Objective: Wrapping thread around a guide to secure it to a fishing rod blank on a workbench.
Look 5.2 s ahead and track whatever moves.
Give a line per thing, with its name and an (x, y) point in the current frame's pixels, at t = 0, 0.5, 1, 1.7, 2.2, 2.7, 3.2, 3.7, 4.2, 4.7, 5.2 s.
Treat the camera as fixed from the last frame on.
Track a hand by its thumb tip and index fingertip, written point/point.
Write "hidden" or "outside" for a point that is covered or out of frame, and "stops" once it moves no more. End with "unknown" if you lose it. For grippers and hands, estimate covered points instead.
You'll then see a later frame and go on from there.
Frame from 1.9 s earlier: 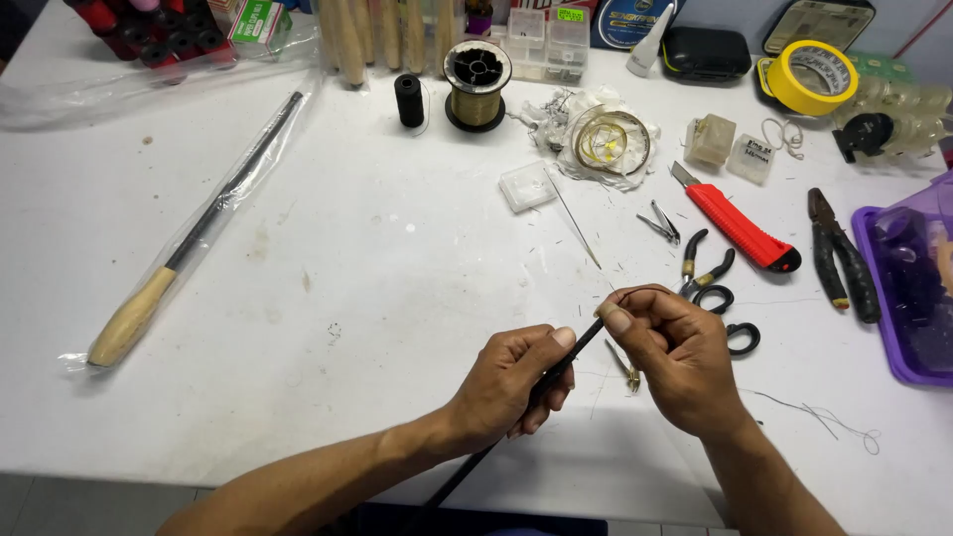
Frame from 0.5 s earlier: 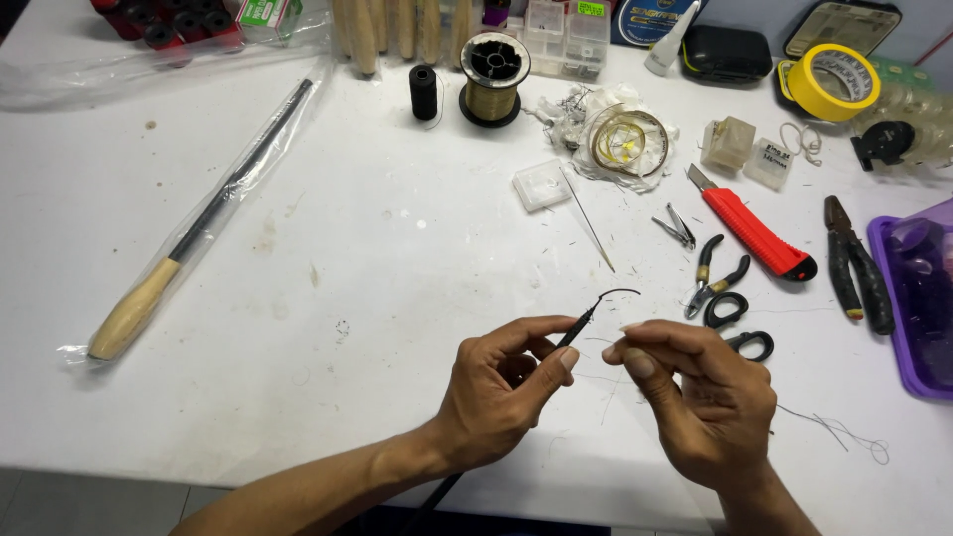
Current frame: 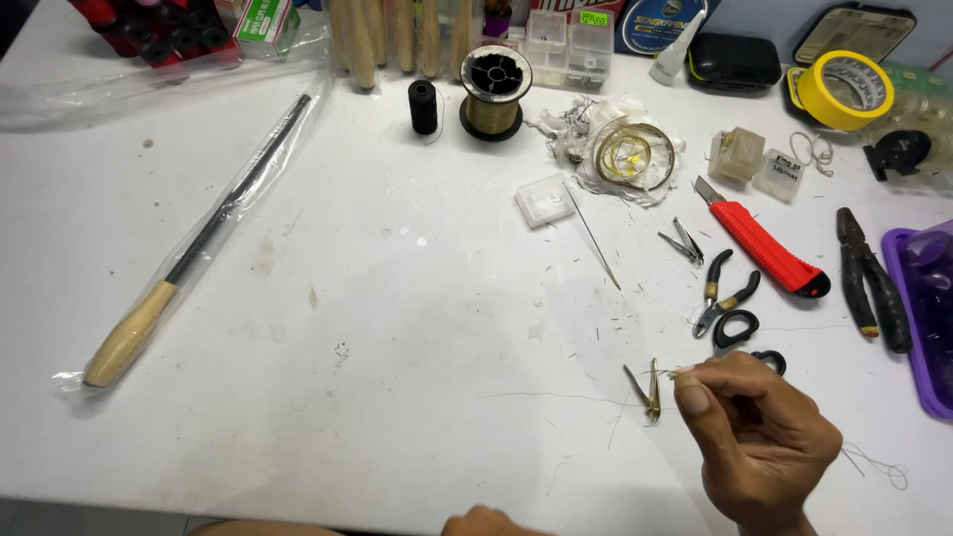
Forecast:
black fishing rod blank: (556, 417) (572, 425) (570, 425) (563, 424) (569, 438) (558, 421) (551, 421) (564, 427) (563, 427) (574, 433) (573, 431)
length of thin black thread: (843, 444) (835, 452) (783, 435) (787, 437) (789, 437) (789, 436) (770, 432) (770, 432) (777, 442) (792, 447) (800, 448)
left hand: (637, 519)/(652, 463) (592, 431)/(602, 395) (599, 420)/(607, 388) (593, 416)/(591, 372) (596, 424)/(607, 391) (589, 409)/(603, 365) (570, 395)/(599, 364) (587, 412)/(613, 389) (610, 387)/(609, 387) (610, 380)/(613, 386) (599, 381)/(603, 384)
right hand: (689, 383)/(689, 382) (682, 405)/(689, 397) (631, 437)/(642, 429) (632, 416)/(644, 418) (624, 408)/(625, 412) (635, 410)/(670, 396) (633, 397)/(611, 340) (630, 392)/(622, 377) (630, 380)/(626, 376) (655, 380)/(654, 364) (659, 400)/(656, 382)

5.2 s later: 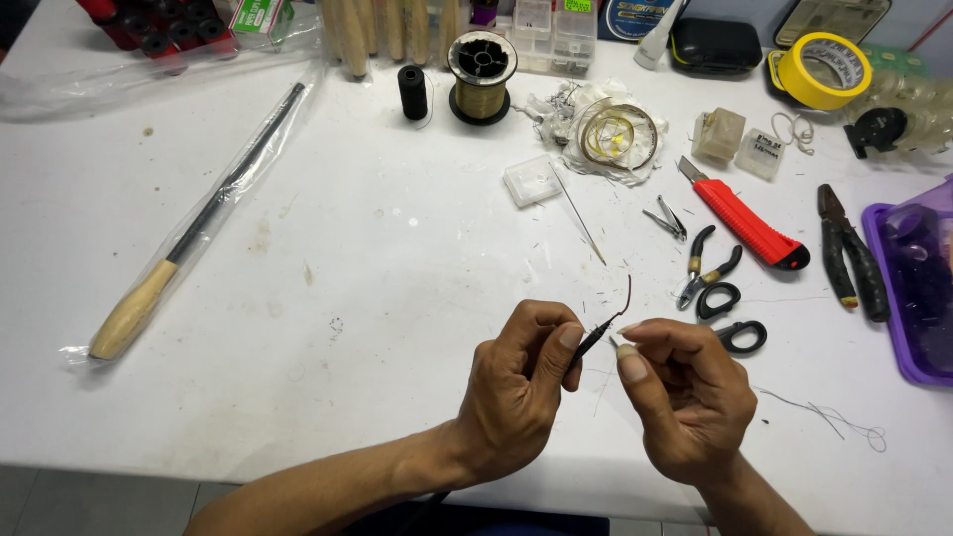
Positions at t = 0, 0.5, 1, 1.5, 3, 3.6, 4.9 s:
black fishing rod blank: (548, 381) (545, 386) (546, 388) (548, 390) (550, 398) (547, 389) (525, 351)
left hand: (572, 333)/(578, 338) (576, 337)/(578, 342) (577, 340)/(580, 348) (579, 343)/(579, 350) (590, 346)/(583, 356) (569, 358)/(572, 338) (558, 339)/(560, 308)
right hand: (631, 354)/(629, 338) (614, 349)/(616, 347) (618, 352)/(616, 353) (618, 356)/(618, 354) (612, 356)/(615, 353) (608, 345)/(605, 345) (624, 340)/(619, 347)

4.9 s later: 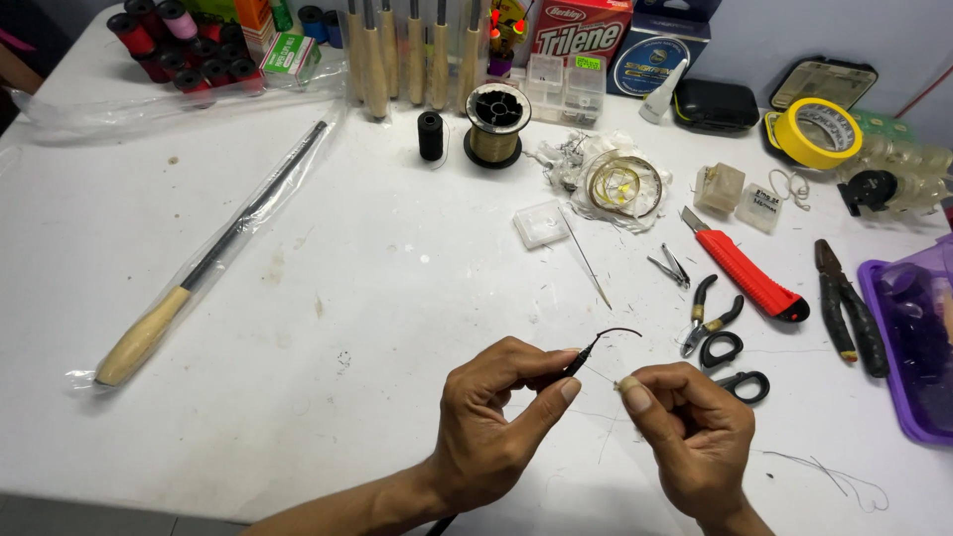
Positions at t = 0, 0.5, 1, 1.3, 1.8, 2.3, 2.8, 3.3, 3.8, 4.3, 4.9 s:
left hand: (572, 387)/(575, 357) (566, 381)/(576, 354) (564, 380)/(580, 357) (572, 395)/(584, 372) (567, 385)/(588, 363) (579, 400)/(593, 365) (569, 384)/(578, 375) (581, 395)/(572, 377) (578, 393)/(579, 379) (571, 388)/(584, 370) (582, 398)/(584, 369)

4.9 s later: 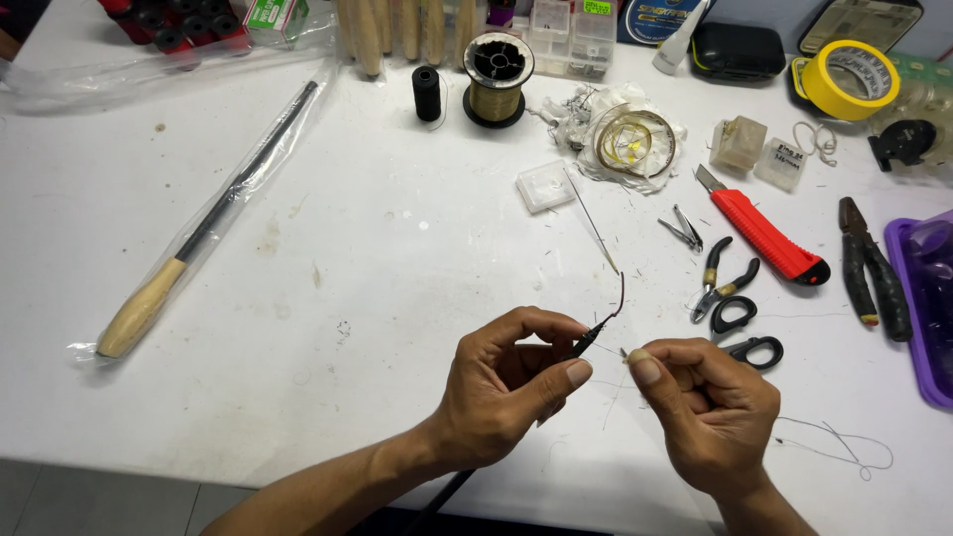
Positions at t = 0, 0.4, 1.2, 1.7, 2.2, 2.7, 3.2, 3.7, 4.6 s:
left hand: (585, 369)/(588, 340) (571, 358)/(596, 336) (572, 358)/(596, 345) (587, 374)/(580, 358) (584, 371)/(589, 359) (575, 362)/(596, 354) (590, 383)/(577, 356) (573, 360)/(603, 360) (585, 373)/(573, 362)

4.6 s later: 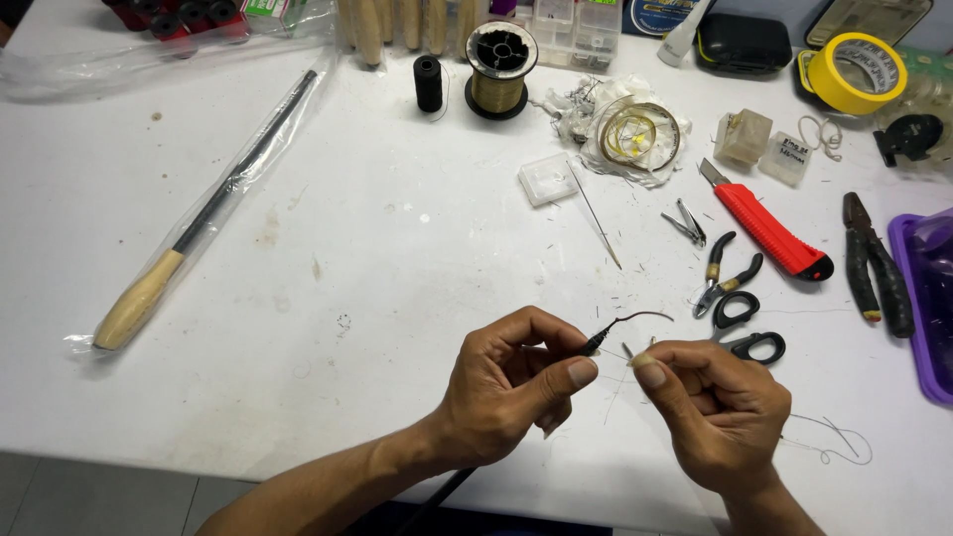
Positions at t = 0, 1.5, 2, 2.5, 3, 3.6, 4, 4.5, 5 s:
black fishing rod blank: (543, 387) (540, 391) (527, 385) (530, 390) (535, 378) (543, 380) (548, 378) (548, 373) (540, 364)
gold nail clipper: (640, 368) (640, 368) (640, 368) (645, 368) (695, 313) (648, 332) (640, 328) stops
length of thin black thread: (791, 417) (761, 443) (728, 421) (729, 433) (725, 421) (803, 443) (787, 432) (781, 430) (773, 429)
left hand: (589, 369)/(577, 358) (608, 361)/(602, 363) (591, 355)/(588, 352) (593, 359)/(593, 360) (598, 346)/(594, 349) (600, 342)/(599, 355) (602, 340)/(605, 353) (606, 338)/(610, 346) (599, 330)/(597, 337)
right hand: (648, 364)/(645, 362) (625, 364)/(621, 368) (642, 335)/(652, 339) (637, 351)/(675, 376) (693, 323)/(739, 263) (644, 369)/(693, 332) (633, 366)/(679, 330) (649, 358)/(688, 335) (639, 366)/(684, 331)

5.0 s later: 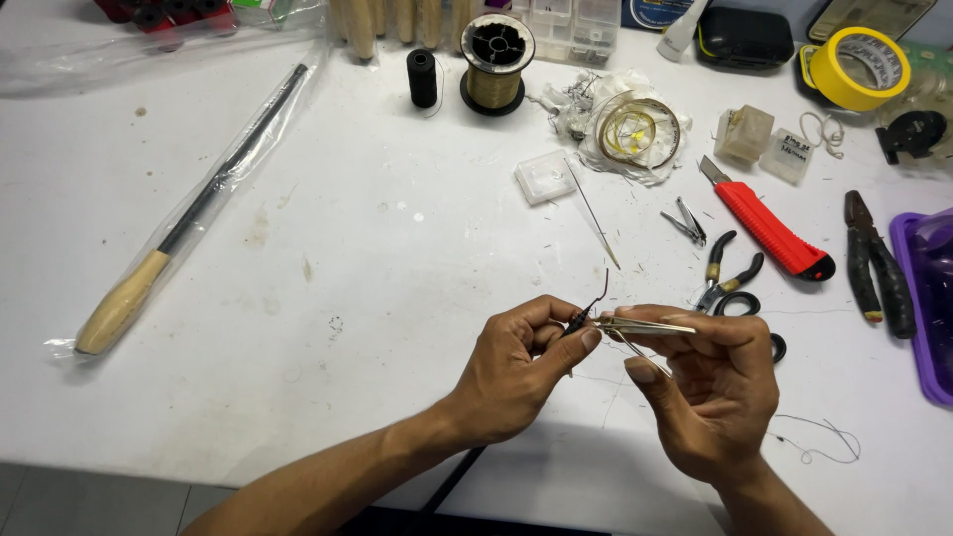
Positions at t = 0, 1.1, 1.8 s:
length of thin black thread: (776, 436) (755, 425) (754, 425)
right hand: (638, 370)/(684, 334) (624, 359)/(669, 327) (620, 363)/(662, 340)

